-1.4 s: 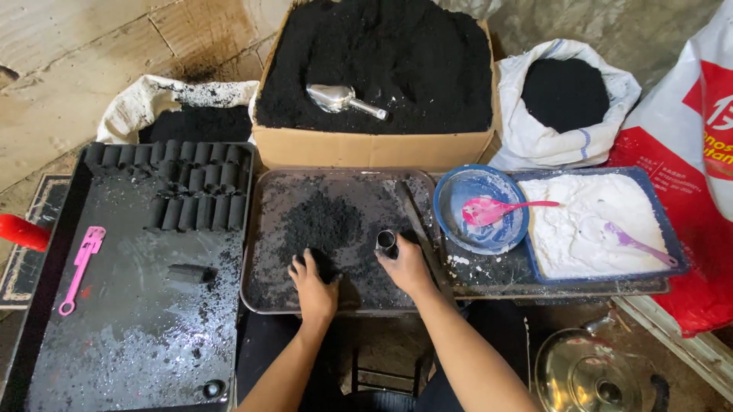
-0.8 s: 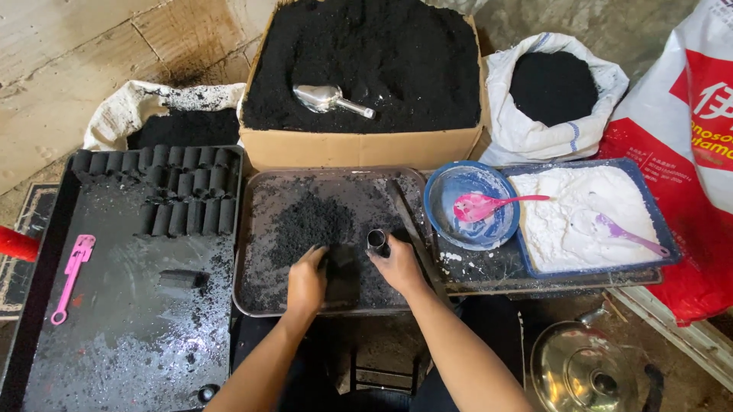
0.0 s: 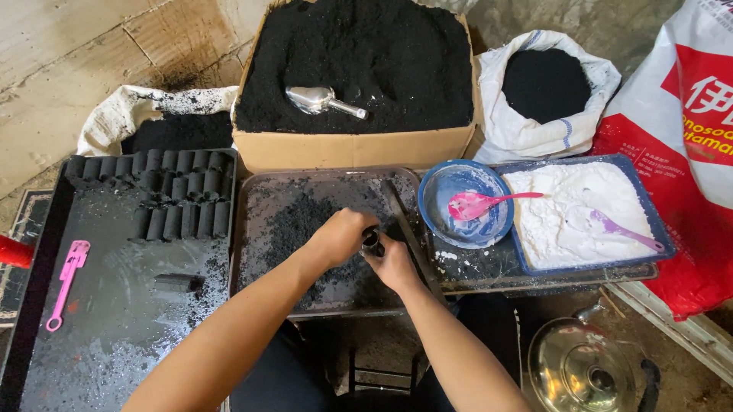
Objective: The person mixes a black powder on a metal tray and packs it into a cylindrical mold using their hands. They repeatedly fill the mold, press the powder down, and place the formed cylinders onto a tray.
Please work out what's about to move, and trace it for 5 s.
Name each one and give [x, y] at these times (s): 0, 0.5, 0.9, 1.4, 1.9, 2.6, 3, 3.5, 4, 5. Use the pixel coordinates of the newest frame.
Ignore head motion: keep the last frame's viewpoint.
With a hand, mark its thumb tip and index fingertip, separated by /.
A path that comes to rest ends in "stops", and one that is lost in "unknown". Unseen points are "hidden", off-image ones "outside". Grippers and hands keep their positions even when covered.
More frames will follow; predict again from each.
handful of damp black powder: [360, 232] [362, 233] [364, 235] [361, 234] [355, 252] [332, 270] [307, 267] [306, 261] [318, 269] [357, 234]
left hand: [366, 232]/[382, 221] [363, 235]/[380, 223] [364, 234]/[383, 227] [357, 233]/[375, 223] [365, 259]/[373, 224] [327, 274]/[333, 274] [306, 295]/[318, 266] [327, 265]/[286, 243] [320, 278]/[322, 261] [355, 231]/[373, 222]

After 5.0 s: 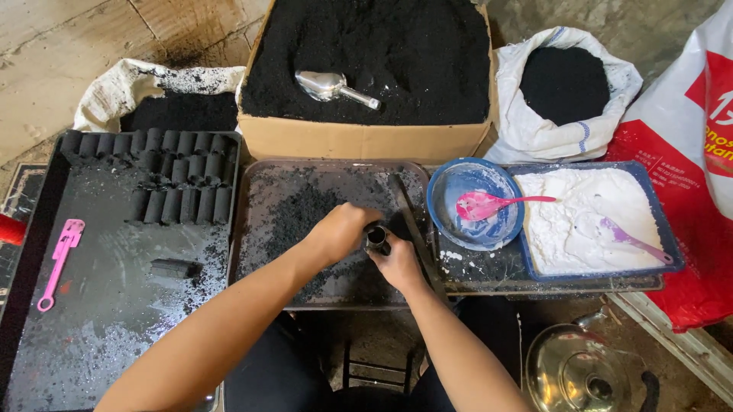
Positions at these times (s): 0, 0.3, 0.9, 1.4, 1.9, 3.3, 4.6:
handful of damp black powder: [365, 230] [368, 232] [369, 230] [371, 231] [371, 231] [309, 272] [368, 229]
left hand: [364, 228]/[382, 219] [368, 229]/[382, 226] [371, 231]/[390, 224] [370, 231]/[392, 224] [369, 233]/[392, 222] [307, 283]/[314, 270] [361, 228]/[371, 236]

